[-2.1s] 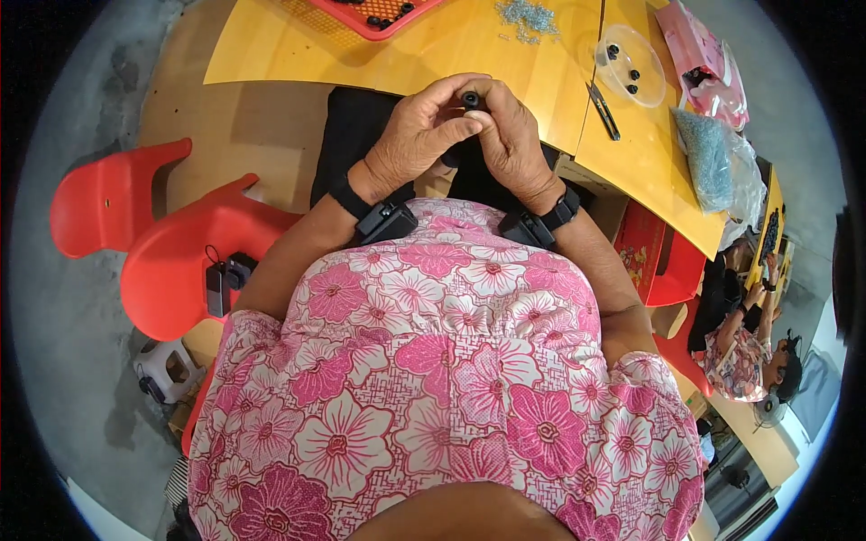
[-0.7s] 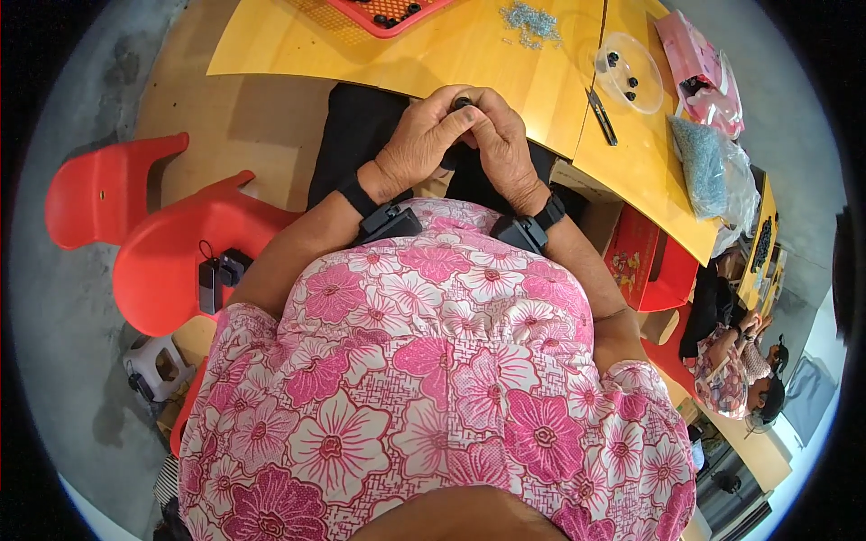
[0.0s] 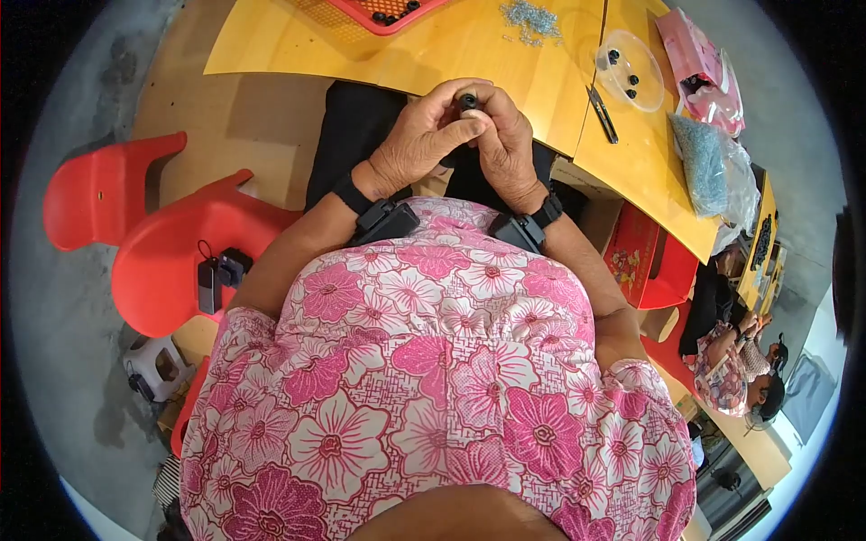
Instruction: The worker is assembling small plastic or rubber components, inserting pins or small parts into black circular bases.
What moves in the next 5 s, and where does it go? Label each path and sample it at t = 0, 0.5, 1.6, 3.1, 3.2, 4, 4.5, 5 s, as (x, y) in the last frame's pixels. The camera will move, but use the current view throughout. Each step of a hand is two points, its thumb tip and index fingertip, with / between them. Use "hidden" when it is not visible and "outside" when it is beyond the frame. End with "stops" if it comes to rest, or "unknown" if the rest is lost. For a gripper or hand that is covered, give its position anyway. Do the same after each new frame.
left hand: (482, 122)/(487, 91) (460, 114)/(467, 96) (453, 110)/(455, 102) (447, 107)/(450, 99) stops
right hand: (471, 112)/(465, 103) (494, 97)/(465, 114) (470, 107)/(466, 97) stops

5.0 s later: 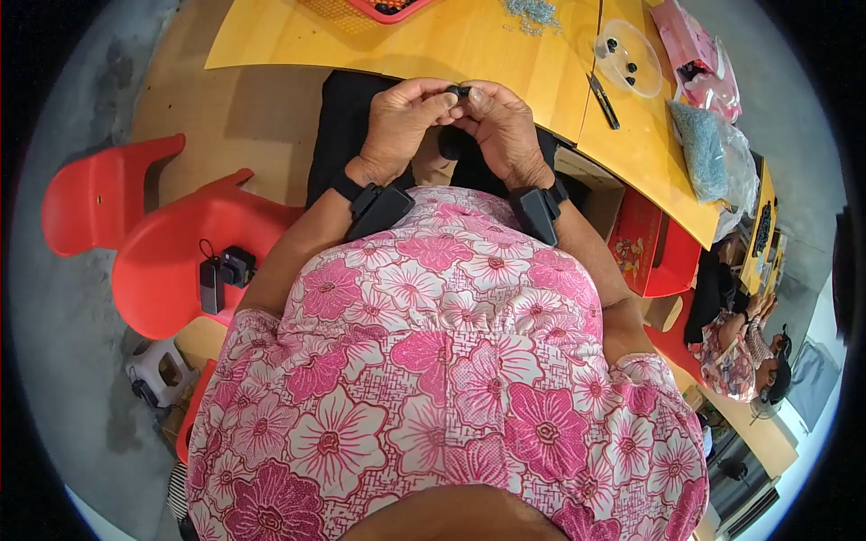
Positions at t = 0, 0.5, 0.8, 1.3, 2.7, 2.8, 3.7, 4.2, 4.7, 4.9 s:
small black round plastic part: (459, 92) (456, 90) (455, 90) (452, 93) (447, 95) (447, 98) (459, 101) (456, 102) (453, 109) (451, 109)
right hand: (477, 92)/(463, 89) (477, 88)/(454, 102) (478, 86)/(458, 101) (474, 88)/(458, 103) (464, 89)/(448, 105) (463, 91)/(447, 105) (463, 108)/(451, 99) (458, 113)/(454, 93) (450, 115)/(442, 103) (449, 115)/(440, 107)

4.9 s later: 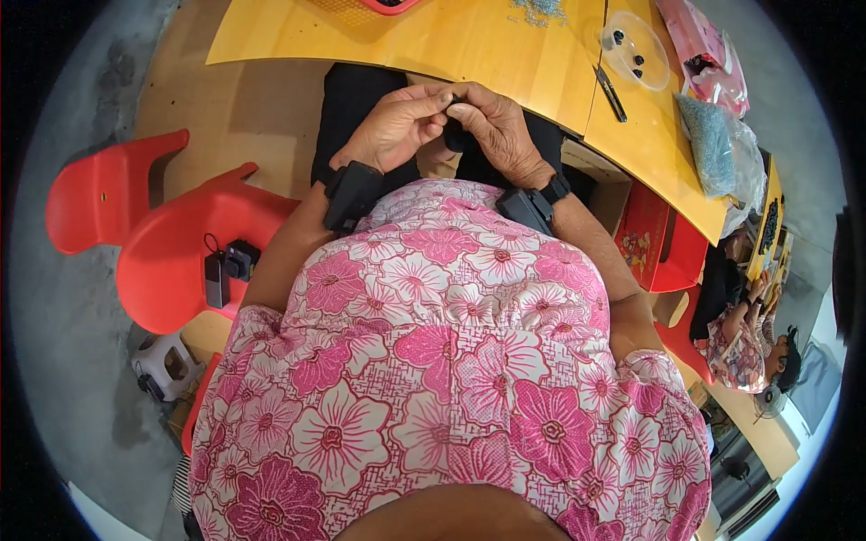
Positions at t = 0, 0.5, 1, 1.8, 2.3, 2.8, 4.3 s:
left hand: (442, 95)/(460, 94) (469, 114)/(472, 98) (470, 108)/(473, 91) (471, 107)/(473, 91) (458, 108)/(461, 96) (455, 110)/(456, 100) (460, 119)/(467, 110)
right hand: (454, 108)/(445, 99) (461, 109)/(452, 102) (464, 104)/(455, 100) (470, 100)/(459, 105) (479, 87)/(460, 107) (475, 88)/(455, 102) (461, 118)/(449, 114)

